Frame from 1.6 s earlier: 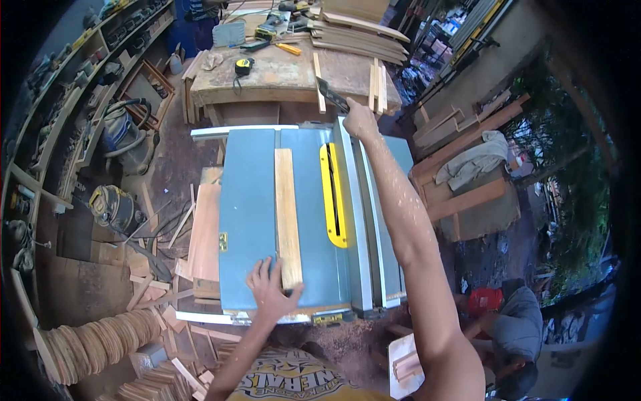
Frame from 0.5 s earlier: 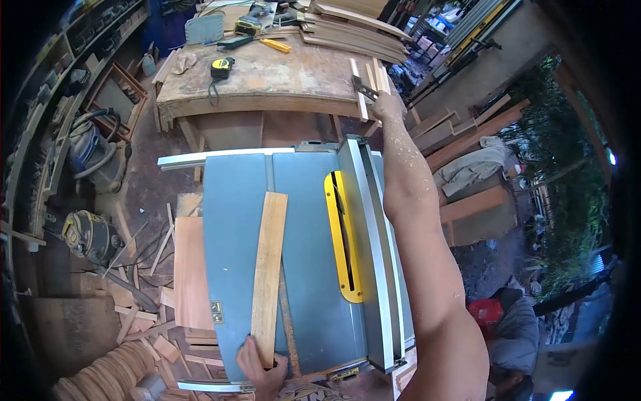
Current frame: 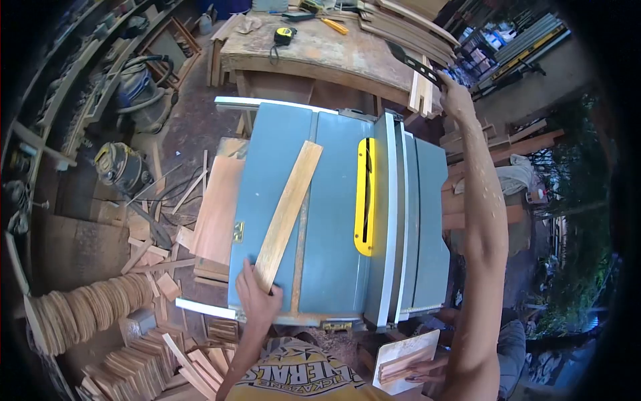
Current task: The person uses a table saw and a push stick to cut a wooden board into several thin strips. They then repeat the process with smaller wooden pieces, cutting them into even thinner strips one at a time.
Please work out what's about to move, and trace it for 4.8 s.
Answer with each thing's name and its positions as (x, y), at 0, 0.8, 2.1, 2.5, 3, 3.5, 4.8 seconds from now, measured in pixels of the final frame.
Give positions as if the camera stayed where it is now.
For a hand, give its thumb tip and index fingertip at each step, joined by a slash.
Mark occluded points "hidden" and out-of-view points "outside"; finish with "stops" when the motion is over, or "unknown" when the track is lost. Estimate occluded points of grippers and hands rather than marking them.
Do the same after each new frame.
black plastic push stick: (419, 67) (414, 340) (371, 375) (384, 371) (385, 360) (388, 377) (383, 341)
light wooden board: (288, 216) (310, 339) (356, 324) (360, 318) (362, 294) (382, 297) (388, 247)
left hand: (272, 287)/(246, 260) (319, 390)/(309, 366) (342, 375)/(342, 351) (343, 366)/(346, 344) (346, 351)/(343, 318) (351, 330)/(347, 294) (352, 277)/(346, 269)
right hand: (445, 87)/(438, 71) (415, 383)/(425, 369) outside/(383, 398) outside/(392, 393) (376, 400)/(394, 383) outside/(397, 399) (363, 393)/(384, 373)

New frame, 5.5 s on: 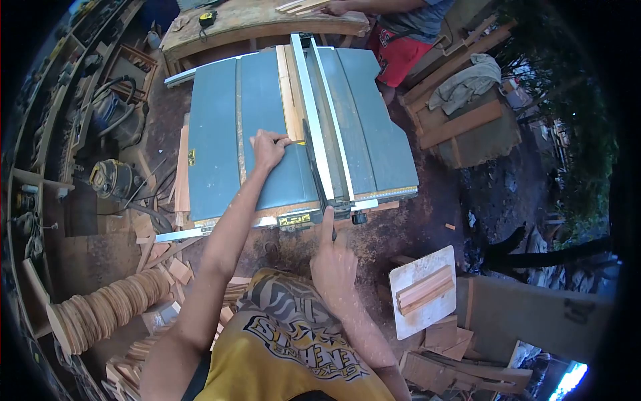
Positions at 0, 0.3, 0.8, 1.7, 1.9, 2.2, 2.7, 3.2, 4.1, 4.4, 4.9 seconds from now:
black plastic push stick: (317, 178) (312, 158) (307, 133) (290, 51) (285, 36) (280, 10) (241, 10) outside (333, 255) (328, 251) (330, 257)
light wooden board: (290, 92) (287, 81) (282, 66) (256, 61) (220, 72) (199, 99) (195, 95) (198, 134) (320, 231) (319, 233) (307, 226)
thin wooden strip: hidden hidden hidden (272, 22) (267, 15) (269, 14) (227, 15) (227, 15) (227, 15) (227, 15) hidden
left hand: (288, 141)/(286, 138) (287, 128)/(285, 126) (284, 110)/(282, 109) (255, 46)/(245, 52) (214, 59)/(218, 64) (194, 94)/(198, 94) (192, 92)/(196, 91) (189, 131)/(199, 130) (320, 234)/(312, 219) (331, 279)/(317, 253) (317, 284)/(307, 276)
right hand: (325, 248)/(335, 207) (320, 231)/(332, 189) (320, 199)/(327, 158) (312, 78)/(311, 58) (307, 54)/(303, 41) (292, 20)/(293, 12) (248, 16)/(248, 12) (304, 3)/outside (349, 320)/(357, 292) (347, 315)/(355, 283) (366, 309)/(363, 284)

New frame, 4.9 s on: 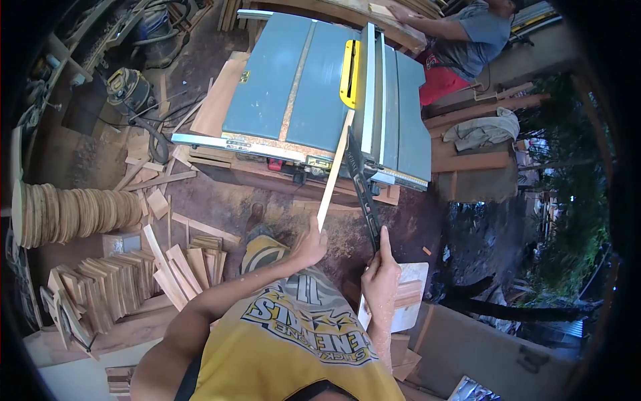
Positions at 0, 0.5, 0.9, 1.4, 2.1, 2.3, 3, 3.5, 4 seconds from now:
black plastic push stick: (364, 193) (385, 202) (413, 219) (410, 222) (370, 187) (369, 183) (373, 179) (375, 162) (374, 149)
light wooden board: (335, 172) (328, 173) (328, 177) (331, 181) (343, 173) (347, 171) (347, 166) (351, 155) (350, 143)
left hand: (325, 232)/(315, 222) (305, 205)/(317, 213) (312, 211)/(318, 219) (313, 209)/(326, 219) (338, 218)/(327, 190) (347, 233)/(337, 191) (335, 238)/(337, 202) (337, 222)/(343, 186) (340, 212)/(344, 180)
right hand: (381, 255)/(387, 228) (392, 273)/(402, 248) (405, 286)/(420, 265) (404, 286)/(418, 266) (357, 271)/(376, 235) (357, 265)/(378, 229) (359, 256)/(379, 221) (361, 234)/(383, 199) (361, 219)/(383, 185)

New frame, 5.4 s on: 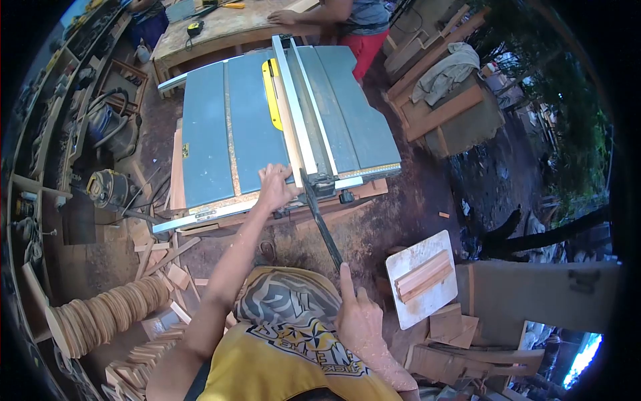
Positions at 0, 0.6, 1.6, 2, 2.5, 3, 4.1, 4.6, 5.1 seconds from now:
black plastic push stick: (320, 221) (319, 221) (308, 188) (303, 176) (295, 162) (290, 152) (282, 121) (276, 97) (265, 58)
light wooden board: (288, 132) (287, 128) (284, 109) (282, 105) (279, 95) (278, 86) (275, 74) (271, 61) (266, 36)
left hand: (301, 191)/(293, 172) (301, 185)/(292, 178) (290, 160)/(287, 157) (289, 152)/(286, 150) (276, 151)/(277, 147) (239, 221)/(251, 220) (241, 196)/(252, 207) (229, 178)/(240, 191) (209, 248)/(219, 252)
right hand: (343, 311)/(349, 263) (339, 309)/(346, 262) (321, 267)/(324, 224) (318, 255)/(321, 210) (309, 233)/(311, 192) (304, 216)/(309, 173) (297, 186)/(300, 145) (294, 147)/(294, 113) (279, 81)/(282, 66)

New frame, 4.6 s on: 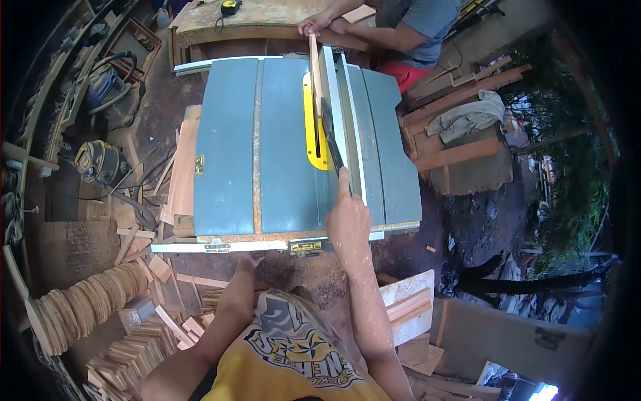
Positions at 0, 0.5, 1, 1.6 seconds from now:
black plastic push stick: (334, 143) (326, 84) (327, 42) (410, 152)
light wooden board: (317, 75) (314, 41) (330, 2) (330, 2)
left hand: (261, 230)/(266, 237) (209, 268)/(217, 270) (153, 299)/(158, 305) (310, 58)/(297, 64)
right hand: (342, 211)/(350, 171) (338, 120)/(343, 101) (341, 57)/(342, 43) (427, 236)/(436, 210)

